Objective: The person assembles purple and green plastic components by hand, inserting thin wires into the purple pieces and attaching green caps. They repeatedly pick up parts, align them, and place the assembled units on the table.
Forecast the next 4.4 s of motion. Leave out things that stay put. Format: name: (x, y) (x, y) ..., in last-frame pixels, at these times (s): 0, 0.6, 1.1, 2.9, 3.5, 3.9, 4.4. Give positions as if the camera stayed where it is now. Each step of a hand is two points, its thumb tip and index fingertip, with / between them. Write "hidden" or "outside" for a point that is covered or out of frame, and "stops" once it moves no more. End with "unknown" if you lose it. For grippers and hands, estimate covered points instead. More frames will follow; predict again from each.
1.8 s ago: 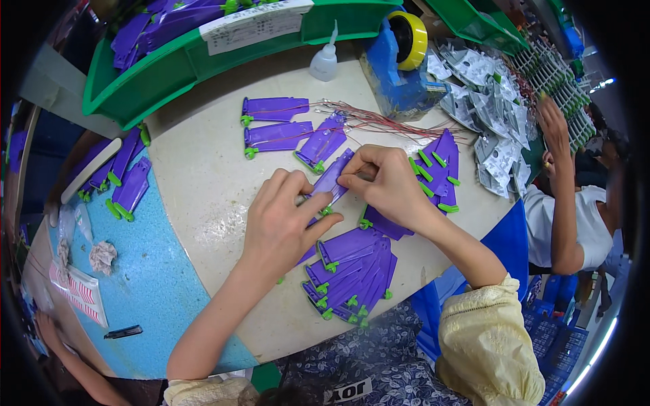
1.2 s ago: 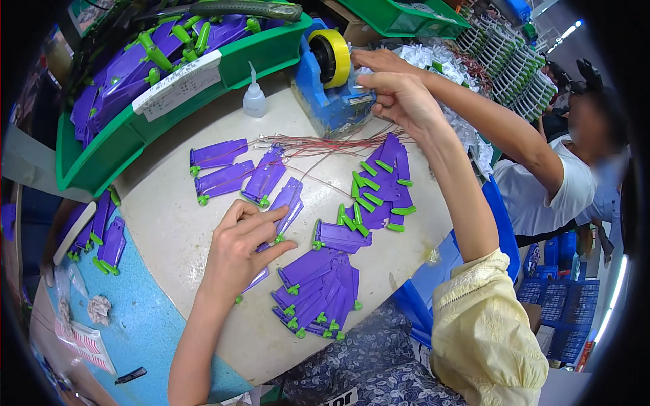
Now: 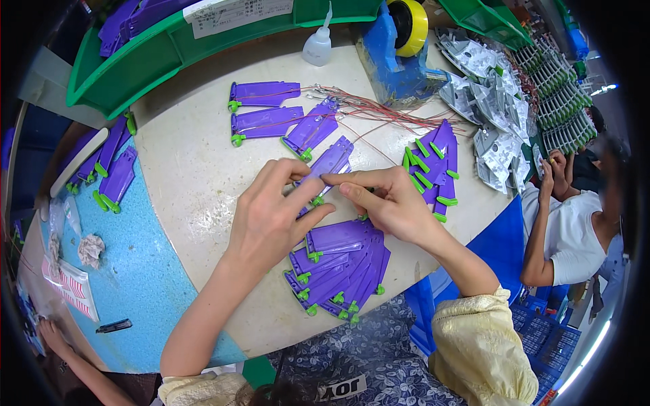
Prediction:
purple plastic piece with green cap: (325, 171) (318, 178) (279, 171) (256, 158) stops
purple plastic piece with green cap: (289, 247) (289, 247) (289, 247) (289, 247) (289, 247) (295, 190) (302, 189)
purple plastic piece with green cap: (312, 128) (312, 128) (268, 141) (247, 134) stops
left hand: (323, 208)/(320, 175) (324, 203)/(311, 143) (264, 198)/(257, 164) unknown
right hand: (342, 190)/(330, 180) (329, 178)/(331, 182) (346, 119)/(343, 115) (501, 123)/(509, 107) (542, 183)/(551, 169) (345, 179)/(348, 170) (308, 196)/(310, 188)

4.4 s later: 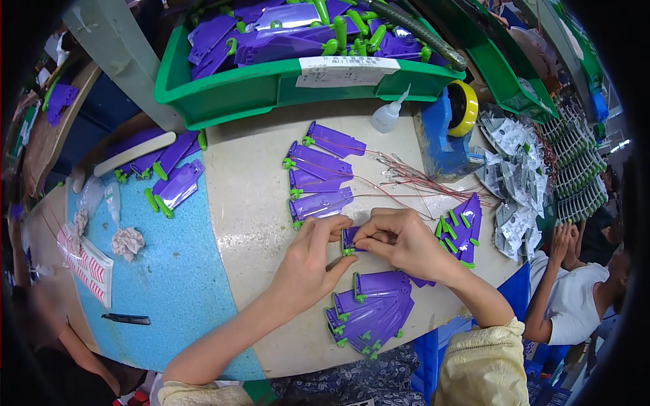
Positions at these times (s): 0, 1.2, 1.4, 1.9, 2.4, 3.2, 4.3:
purple plastic piece with green cap: (355, 239) (358, 233) (360, 234) (368, 224) (372, 224) (366, 224) (359, 234)
left hand: (354, 258)/(344, 218) (354, 259)/(345, 242) (354, 259)/(343, 238) (355, 262)/(352, 244) (356, 260)/(374, 212) (355, 257)/(361, 230) (357, 262)/(349, 207)
right hand: (357, 245)/(360, 239) (362, 252)/(354, 243) (359, 253)/(353, 246) (384, 217)/(389, 217) (485, 148)/(477, 159) (392, 224)/(393, 214) (377, 209)/(382, 206)

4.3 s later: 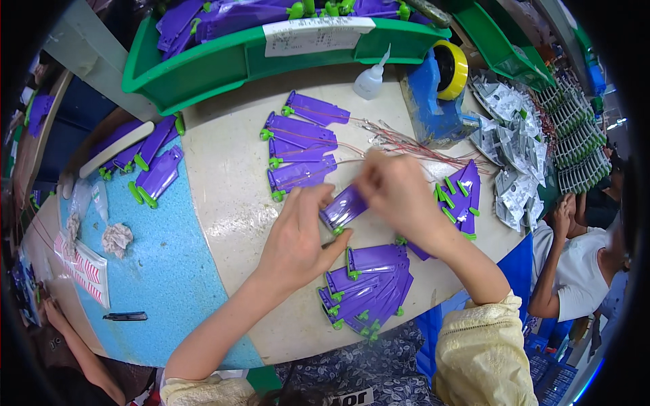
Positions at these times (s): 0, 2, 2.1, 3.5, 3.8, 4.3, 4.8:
purple plastic piece with green cap: (344, 208) (335, 169) stops
purple plastic piece with green cap: (374, 259) (352, 213) (353, 212) (358, 200) (355, 200) (343, 211) (329, 187)
purple plastic piece with green cap: (355, 278) (355, 278) (355, 278) (355, 278) (355, 278) (355, 278) (337, 229)
left hand: (346, 238)/(330, 181) (344, 239)/(339, 204) (344, 239)/(340, 205) (348, 239)/(352, 185) (345, 239)/(346, 212) (337, 232)/(333, 198) (324, 258)/(326, 236)
right hand: (362, 180)/(367, 177) (350, 229)/(344, 223) (348, 229)/(342, 223) (378, 227)/(367, 221) (368, 216)/(363, 203) (358, 180)/(359, 180) (385, 193)/(401, 186)

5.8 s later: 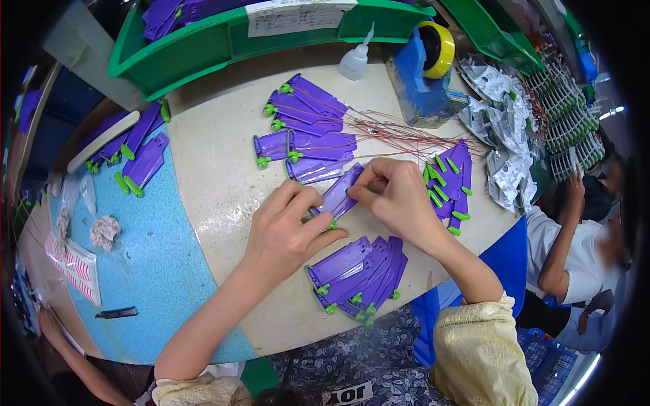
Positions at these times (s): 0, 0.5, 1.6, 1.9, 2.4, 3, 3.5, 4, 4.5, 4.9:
purple plastic piece with green cap: (340, 193) (348, 191) (342, 191) (330, 202) (328, 180) (319, 169) stops
purple plastic piece with green cap: (338, 263) (338, 263) (338, 263) (338, 263) (338, 263) (332, 215) (341, 205) (342, 193) stops
left hand: (337, 235)/(323, 221) (339, 230)/(349, 181) (336, 229)/(343, 193) (338, 231)/(324, 176) (321, 214)/(318, 191) (330, 232)/(333, 189) (337, 232)/(325, 192) (338, 232)/(325, 216) (339, 236)/(351, 193) (339, 233)/(349, 176)
right hand: (357, 192)/(365, 189) (461, 83)/(460, 97) (369, 180)/(368, 166) (351, 196)/(354, 192) (372, 132)/(371, 133) (348, 212)/(347, 205) (344, 220)/(338, 215) (353, 193)/(353, 193) (440, 106)/(445, 109) (450, 114)/(455, 129)

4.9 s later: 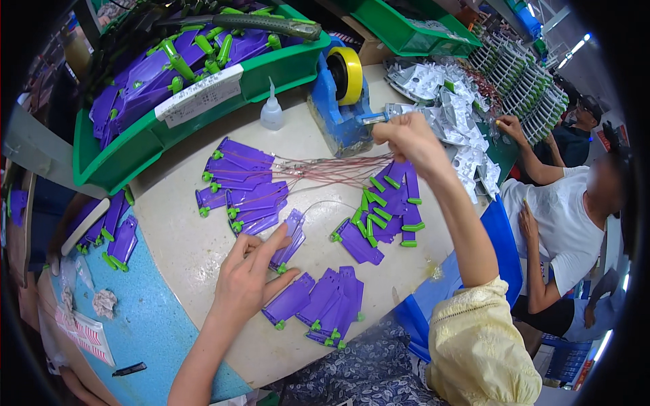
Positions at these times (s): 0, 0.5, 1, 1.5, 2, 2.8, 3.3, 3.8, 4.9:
purple plastic piece with green cap: (288, 236) (286, 236) (278, 250) (266, 230) (260, 221) stops
purple plastic piece with green cap: (288, 299) (288, 299) (288, 299) (288, 299) (277, 258) (280, 257) (283, 239) (286, 235) (245, 242)
left hand: (294, 273)/(283, 225) (293, 271)/(281, 242) (293, 272)/(264, 226) (261, 254)/(255, 240) (277, 282)/(275, 254) (293, 272)/(273, 245) (291, 273)/(279, 263) (292, 276)/(272, 268) (303, 311)/(304, 296)
right hand: (375, 133)/(384, 146) (299, 263)/(284, 252) (294, 243)/(298, 240) (299, 152)/(303, 150) (300, 236)/(296, 235) (292, 268)/(282, 263) (304, 229)/(308, 225) (382, 113)/(384, 126) (301, 160)/(302, 155)

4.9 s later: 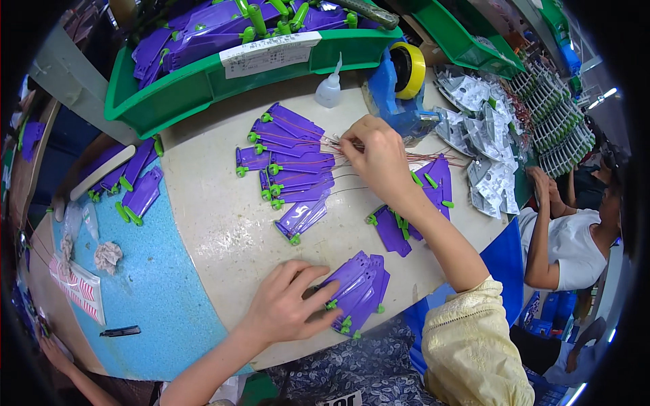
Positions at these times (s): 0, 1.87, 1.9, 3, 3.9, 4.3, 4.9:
purple plastic piece with green cap: (342, 278) (321, 217) (321, 216) (322, 215) (319, 210) (297, 211) (297, 211)
purple plastic piece with green cap: (354, 288) (354, 288) (354, 288) (354, 288) (354, 288) (320, 244) (335, 239)
left hand: (325, 294)/(330, 279) (322, 254)/(304, 246) (324, 255)/(304, 246) (322, 252)/(318, 216) (317, 241)/(327, 216) (315, 271)/(319, 246) (325, 260)/(311, 225)
right hand: (348, 143)/(349, 139) (338, 214)/(343, 210) (338, 212)/(342, 206) (331, 241)/(319, 227) (558, 162)/(567, 146) (345, 243)/(338, 235) (326, 246)/(323, 240)

